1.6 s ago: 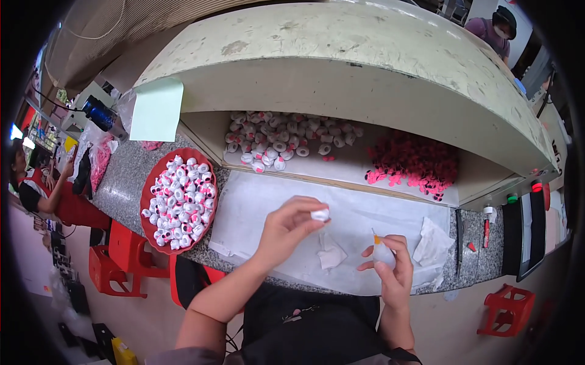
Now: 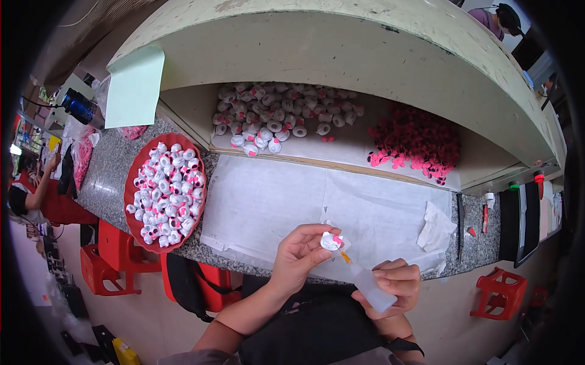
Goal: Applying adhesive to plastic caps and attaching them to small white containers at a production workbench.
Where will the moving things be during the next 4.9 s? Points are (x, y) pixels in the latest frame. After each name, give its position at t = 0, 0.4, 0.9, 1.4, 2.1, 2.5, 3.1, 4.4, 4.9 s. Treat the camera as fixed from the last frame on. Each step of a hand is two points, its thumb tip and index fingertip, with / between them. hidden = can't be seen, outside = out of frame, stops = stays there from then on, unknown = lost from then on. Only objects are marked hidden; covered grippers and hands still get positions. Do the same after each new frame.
translucent glue bottle with orange nozzle: (373, 288) (374, 289) (373, 286) (375, 285) (371, 284) (395, 246) (335, 149) (361, 251) (356, 255)
white toy head with pink bow: hidden (332, 242) hidden hidden (330, 239) (307, 224) (277, 216) (324, 239) (325, 248)
small pink and black plastic piece: (327, 139) (327, 139) (327, 139) (327, 139) (327, 139) (327, 139) hidden (323, 247) (328, 250)
right hand: (348, 294)/(380, 283) (346, 295)/(380, 282) (349, 291)/(380, 279) (351, 291)/(382, 277) (345, 289)/(376, 276) (380, 249)/(404, 236) (341, 150)/(331, 135) (332, 248)/(338, 244) (328, 259)/(336, 243)

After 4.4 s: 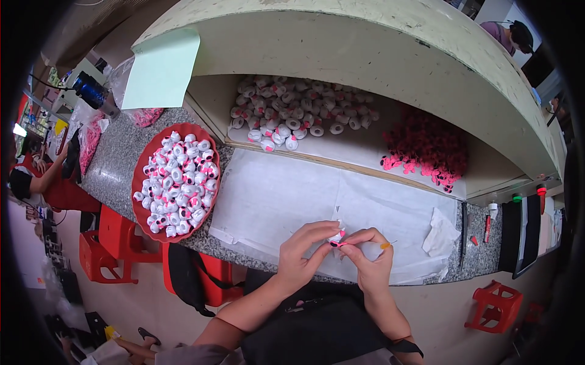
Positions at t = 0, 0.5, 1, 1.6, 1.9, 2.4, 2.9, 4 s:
translucent glue bottle with orange nozzle: (371, 251) (365, 255) (361, 251) (363, 253) (365, 255) (365, 255) (377, 247) (408, 258)
white toy head with pink bow: (335, 237) (336, 246) (334, 248) (337, 249) (337, 246) (337, 252) hidden hidden
white toy head with pink bow: (336, 129) (336, 129) (336, 129) (336, 129) (336, 129) (336, 129) (336, 129) (330, 232)
small pink and black plastic piece: (335, 245) (341, 249) (336, 251) (336, 254) (340, 249) (332, 259) hidden hidden
left hand: (331, 245)/(335, 230) (330, 255)/(334, 237) (328, 256)/(333, 242) (327, 254)/(334, 240) (328, 254)/(334, 238) (327, 261)/(332, 245) (165, 202)/(155, 187) (328, 243)/(329, 222)
right hand: (343, 247)/(348, 244) (338, 257)/(347, 242) (333, 260)/(343, 246) (335, 255)/(345, 242) (337, 256)/(341, 240) (335, 264)/(342, 243) (352, 247)/(359, 223) (399, 261)/(417, 248)

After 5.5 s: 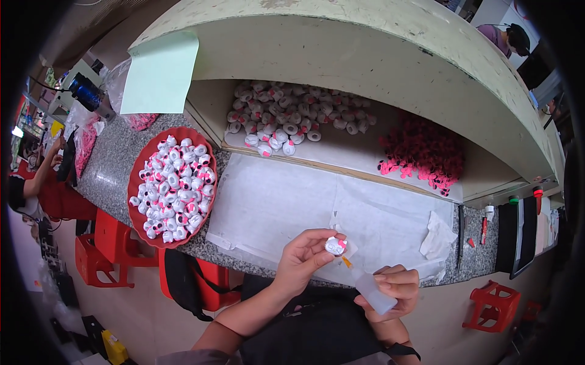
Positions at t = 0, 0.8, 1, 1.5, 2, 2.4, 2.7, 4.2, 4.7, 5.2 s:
translucent glue bottle with orange nozzle: (373, 291) (372, 292) (375, 289) (404, 163) (394, 196) (378, 249) (366, 252) (360, 242) (334, 254) (379, 254)
white toy head with pink bow: (335, 245) (335, 247) (334, 246) (284, 222) (306, 226) (324, 236) (326, 239) (336, 239) (243, 238) hidden
small pink and black plastic piece: hidden hidden hidden hidden (367, 189) (342, 246) (329, 250) (342, 241) hidden hidden
left hand: (331, 257)/(333, 233) (333, 259)/(338, 239) (331, 258)/(334, 238) (286, 234)/(277, 211) (304, 237)/(300, 214) (323, 249)/(323, 226) (323, 250)/(323, 230) (328, 247)/(333, 233) (237, 243)/(237, 232) (265, 180)/(268, 163)
right hand: (347, 300)/(381, 287) (347, 298)/(378, 286) (351, 294)/(382, 281) (394, 171)/(402, 157) (373, 198)/(376, 193) (348, 249)/(350, 244) (338, 253)/(343, 247) (334, 251)/(344, 236) (312, 260)/(314, 229) (354, 259)/(364, 230)

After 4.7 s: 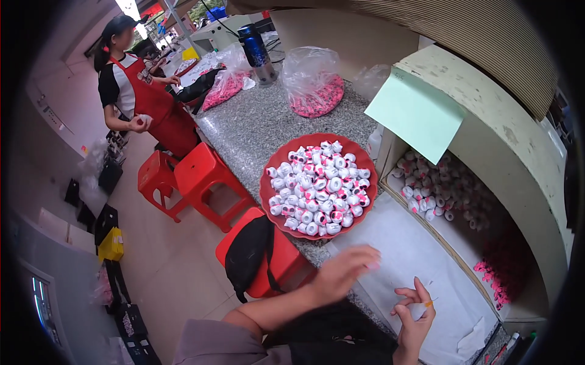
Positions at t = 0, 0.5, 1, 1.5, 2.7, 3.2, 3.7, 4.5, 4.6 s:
translucent glue bottle with orange nozzle: (417, 310) (440, 326) (445, 325) (464, 330) (438, 342) (434, 344) (434, 343) (472, 311) (481, 295)
white toy head with pink bow: hidden hidden (449, 241) (425, 291) (421, 299) (422, 299) (421, 301) (403, 273) (403, 271)
left hand: (364, 265)/(371, 257) (407, 229)/(419, 218) (442, 245)/(452, 238) (421, 297)/(428, 287) (415, 307)/(425, 290) (415, 307)/(425, 289) (413, 310)/(427, 294) (399, 285)/(407, 263) (399, 281)/(405, 259)
right hand: (399, 307)/(414, 284) (422, 321)/(442, 303) (438, 329)/(450, 318) (458, 332)/(468, 327) (421, 339)/(445, 340) (416, 340)/(442, 339) (417, 339)/(442, 339) (466, 312)/(477, 309) (471, 295)/(482, 287)

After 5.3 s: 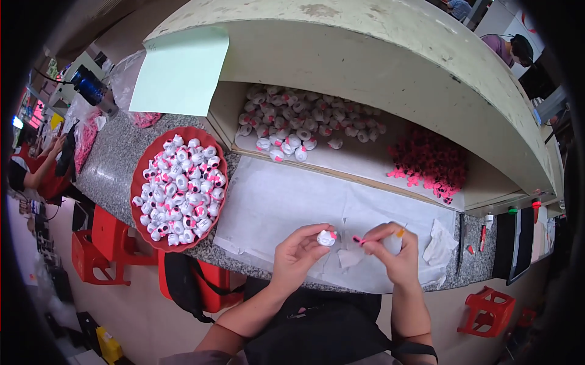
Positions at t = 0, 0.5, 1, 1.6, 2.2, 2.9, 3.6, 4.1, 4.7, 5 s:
translucent glue bottle with orange nozzle: (393, 244) (373, 265) (365, 266) (363, 264) (371, 264) (364, 255) (394, 263) (414, 256) (382, 298) (379, 298)
white toy head with pink bow: (326, 237) (337, 253) (338, 263) (336, 263) (348, 266) hidden hidden hidden hidden hidden
white toy head with pink bow: (335, 143) (335, 143) (335, 143) (335, 143) (335, 143) (335, 143) (347, 155) (332, 237) (334, 252) (334, 252)
small pink and black plastic piece: (358, 240) (339, 260) (342, 267) (340, 266) (352, 267) hidden hidden hidden hidden hidden
left hand: (326, 251)/(324, 225) (335, 265)/(338, 244) (332, 272)/(338, 254) (332, 271)/(338, 255) (337, 274)/(347, 259) (156, 233)/(147, 219) (343, 162)/(347, 151) (326, 245)/(328, 222) (330, 263)/(330, 238) (329, 263)/(330, 238)
right hand: (368, 241)/(371, 239) (348, 263)/(354, 259) (336, 273)/(345, 258) (337, 272)/(342, 261) (342, 275)/(356, 259) (340, 258)/(345, 235) (389, 269)/(395, 253) (407, 261)/(420, 251) (354, 310)/(390, 293) (352, 308)/(387, 293)

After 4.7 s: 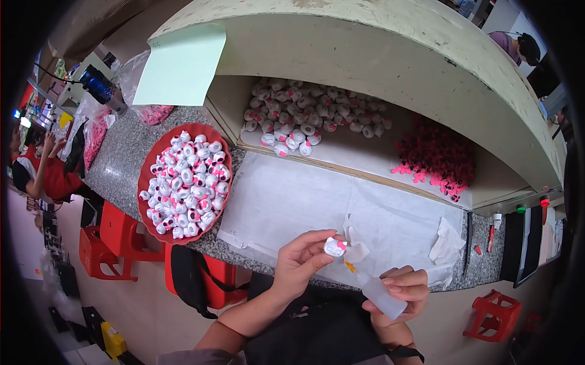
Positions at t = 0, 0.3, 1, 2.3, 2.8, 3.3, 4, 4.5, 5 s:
translucent glue bottle with orange nozzle: (382, 296) (379, 296) (379, 298) (404, 275) (406, 180) (398, 237) (388, 267) (375, 273) (378, 270)
white toy head with pink bow: (335, 247) (335, 247) (338, 248) (324, 240) (311, 233) (336, 239) (354, 256) (351, 265) (350, 267)
small pink and black plastic piece: hidden hidden hidden hidden hidden (371, 226) (353, 262) (353, 269) (354, 270)
left hand: (331, 258)/(332, 233) (330, 258)/(332, 233) (333, 260)/(336, 233) (322, 251)/(321, 231) (308, 243)/(305, 219) (331, 249)/(333, 224) (345, 265)/(352, 249) (342, 272)/(348, 257) (341, 274)/(350, 258)
right hand: (353, 308)/(391, 291) (351, 305)/(387, 291) (352, 304)/(386, 293) (384, 277)/(413, 261) (405, 183)/(405, 171) (378, 232)/(380, 224) (360, 263)/(365, 260) (347, 274)/(358, 256) (344, 279)/(357, 263)

